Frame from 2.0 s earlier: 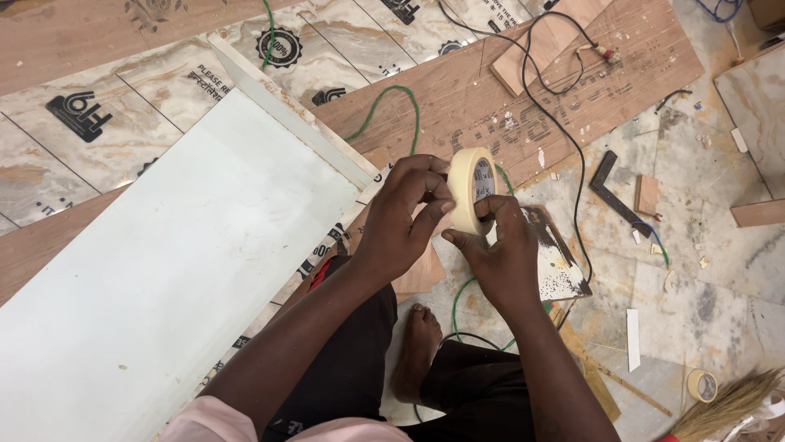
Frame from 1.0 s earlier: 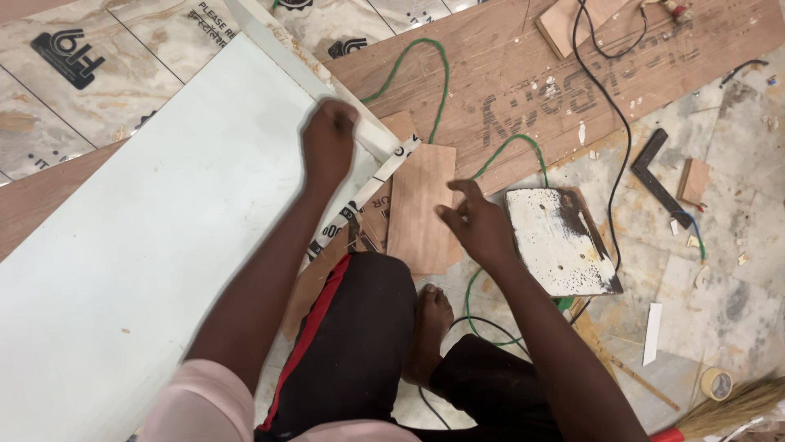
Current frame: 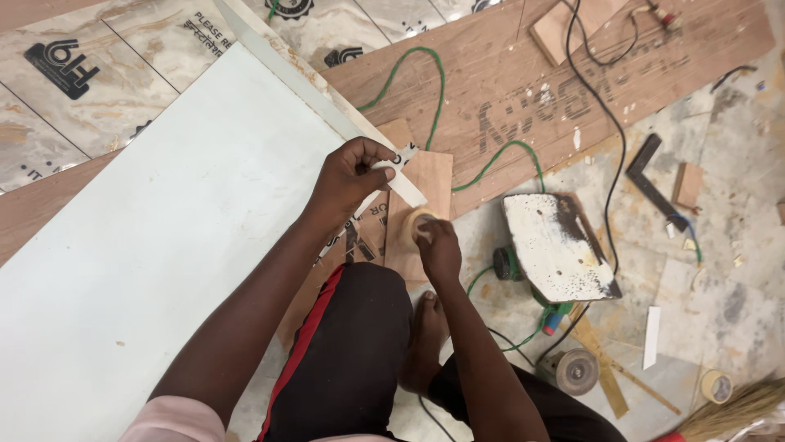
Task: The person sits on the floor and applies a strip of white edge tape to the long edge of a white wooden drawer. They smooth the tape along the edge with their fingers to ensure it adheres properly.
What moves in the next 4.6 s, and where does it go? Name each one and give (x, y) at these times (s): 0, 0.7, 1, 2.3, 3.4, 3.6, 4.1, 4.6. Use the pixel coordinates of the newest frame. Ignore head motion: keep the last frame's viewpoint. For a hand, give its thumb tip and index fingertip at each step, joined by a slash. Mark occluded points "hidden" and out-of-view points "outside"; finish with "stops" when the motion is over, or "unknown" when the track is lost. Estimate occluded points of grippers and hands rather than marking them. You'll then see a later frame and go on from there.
cream masking tape roll: (420, 227) (404, 215) stops
short torn strip of masking tape: (402, 185) (415, 137) (417, 133) stops
left hand: (391, 173)/(391, 159) (400, 129)/(394, 120) (402, 125)/(397, 116) (403, 118)/(397, 123) (405, 127)/(398, 128) (409, 131)/(402, 134) (411, 128)/(404, 135) (421, 143)/(405, 140)
right hand: (419, 229)/(425, 220) (426, 149)/(425, 145) (427, 144)/(425, 146) (430, 141)/(426, 145) (419, 142)/(415, 144) (420, 143)/(416, 145) (418, 142)/(414, 144) (414, 144)/(416, 149)

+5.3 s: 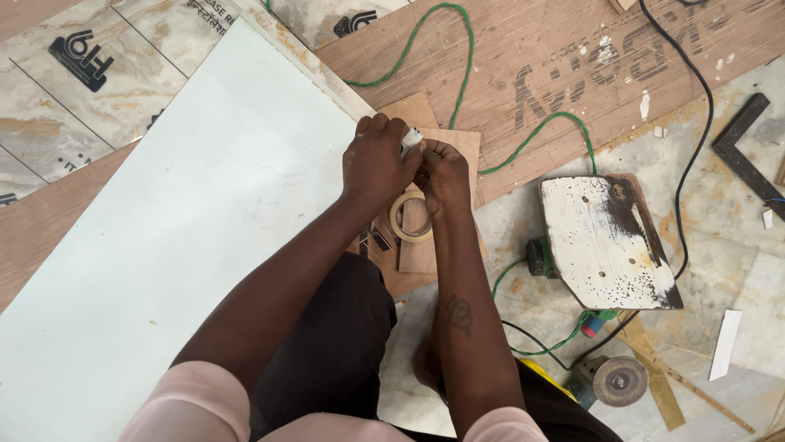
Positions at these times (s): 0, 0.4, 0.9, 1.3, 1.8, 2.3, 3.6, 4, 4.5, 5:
cream masking tape roll: (413, 216) (413, 216) (413, 216) (405, 226) (473, 174) (459, 177) (445, 160) stops
left hand: (417, 149)/(400, 138) (415, 151)/(399, 139) (406, 147)/(393, 139) (396, 144)/(390, 139) (403, 155)/(400, 133) (414, 156)/(416, 137) (424, 147)/(419, 142) (419, 157)/(409, 145) (416, 159)/(410, 139) (402, 172)/(404, 148)
right hand: (421, 145)/(419, 144) (414, 150)/(407, 156) (431, 165)/(438, 169) (421, 229)/(437, 219) (482, 183)/(498, 176) (480, 146)/(477, 143) (429, 162)/(433, 153) (438, 148)/(439, 143) (447, 142)/(450, 135) (450, 142)/(454, 136)

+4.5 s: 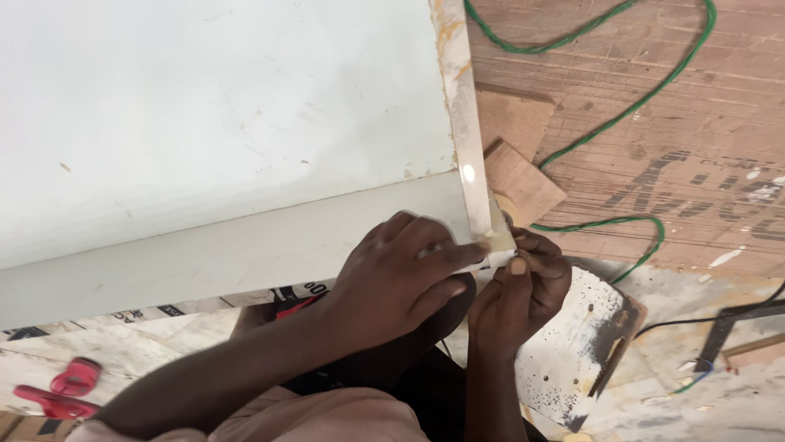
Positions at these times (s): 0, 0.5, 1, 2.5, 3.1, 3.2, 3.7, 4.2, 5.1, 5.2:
cream masking tape roll: (503, 211) (503, 211) (503, 211) (530, 407) (446, 411) (436, 412) (428, 425) outside outside outside
left hand: (457, 290)/(471, 255) (425, 307)/(453, 267) (441, 313)/(473, 263) outside outside outside outside outside outside outside
right hand: (517, 262)/(529, 261) (521, 271)/(533, 272) (521, 268)/(529, 271) outside outside outside outside outside outside outside

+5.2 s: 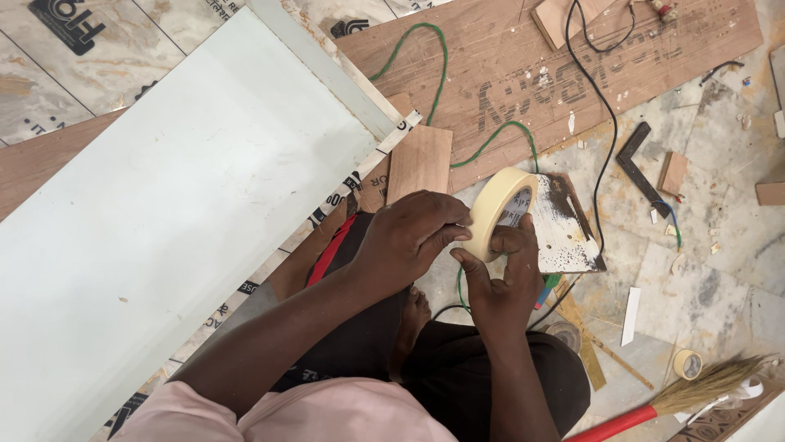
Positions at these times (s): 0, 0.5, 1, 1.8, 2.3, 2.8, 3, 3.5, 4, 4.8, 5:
cream masking tape roll: (503, 212) (502, 213) (506, 214) (505, 211) (500, 208) (457, 203) (439, 207) (418, 181) (423, 169) stops
left hand: (464, 235)/(460, 217) (466, 236)/(460, 219) (467, 235)/(463, 218) (464, 237)/(462, 218) (460, 229)/(459, 217) (429, 211)/(424, 199) (428, 208)/(404, 193) (394, 132)/(376, 111) (393, 115)/(390, 118) (389, 111)/(384, 117) (389, 109)/(385, 115)
right hand: (454, 248)/(489, 245) (455, 247)/(488, 246) (456, 246)/(490, 246) (456, 243)/(491, 244) (452, 242)/(488, 240) (433, 229)/(463, 214) (418, 226)/(447, 207) (412, 159)/(414, 154) (415, 140)/(413, 139) stops

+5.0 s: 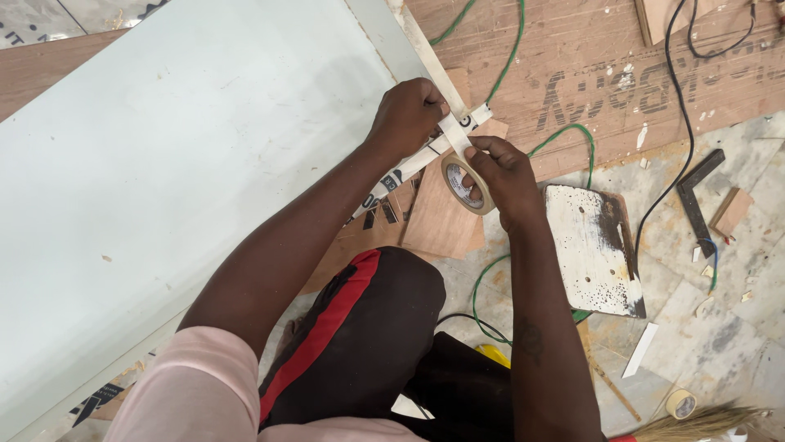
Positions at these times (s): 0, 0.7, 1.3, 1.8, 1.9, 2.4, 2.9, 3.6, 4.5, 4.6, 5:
cream masking tape roll: (466, 183) (461, 180) (456, 173) (452, 173) (451, 172) (451, 181) (453, 182) (415, 198) (464, 171) (465, 170) (455, 165)
left hand: (446, 107)/(440, 112) (444, 103)/(438, 109) (444, 117)/(438, 119) (451, 125)/(445, 129) (448, 123)/(438, 129) (455, 141)/(439, 123) (447, 136)/(440, 119) (431, 126)/(434, 115) (422, 135)/(445, 136) (435, 133)/(462, 120) (443, 132)/(451, 124)
right hand: (468, 151)/(463, 147) (467, 148)/(460, 146) (458, 139)/(460, 142) (453, 135)/(457, 140) (452, 135)/(456, 139) (453, 145)/(452, 137) (450, 147)/(444, 147) (427, 158)/(414, 157) (454, 168)/(485, 141) (454, 167)/(483, 137) (453, 165)/(472, 130)

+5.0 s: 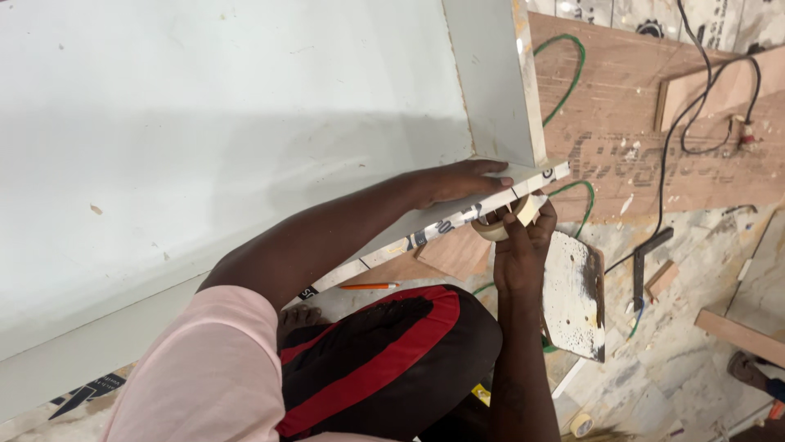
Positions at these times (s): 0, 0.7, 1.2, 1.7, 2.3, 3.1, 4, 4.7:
cream masking tape roll: (507, 217) (514, 216) (528, 249) (499, 219) (458, 195) (509, 267) (493, 243) (491, 240)
left hand: (510, 183)/(502, 168) (430, 222)/(442, 195) (449, 204)/(416, 202) (517, 194)/(516, 173) (522, 181)/(499, 179) (520, 264)/(513, 242) (501, 163)/(486, 164) (500, 159)/(486, 161)
right hand: (507, 218)/(534, 190) (512, 215)/(540, 190) (524, 254)/(541, 229) (501, 219)/(528, 200) (494, 183)/(479, 177) (498, 273)/(523, 237) (505, 217)/(500, 209) (505, 213)/(496, 206)

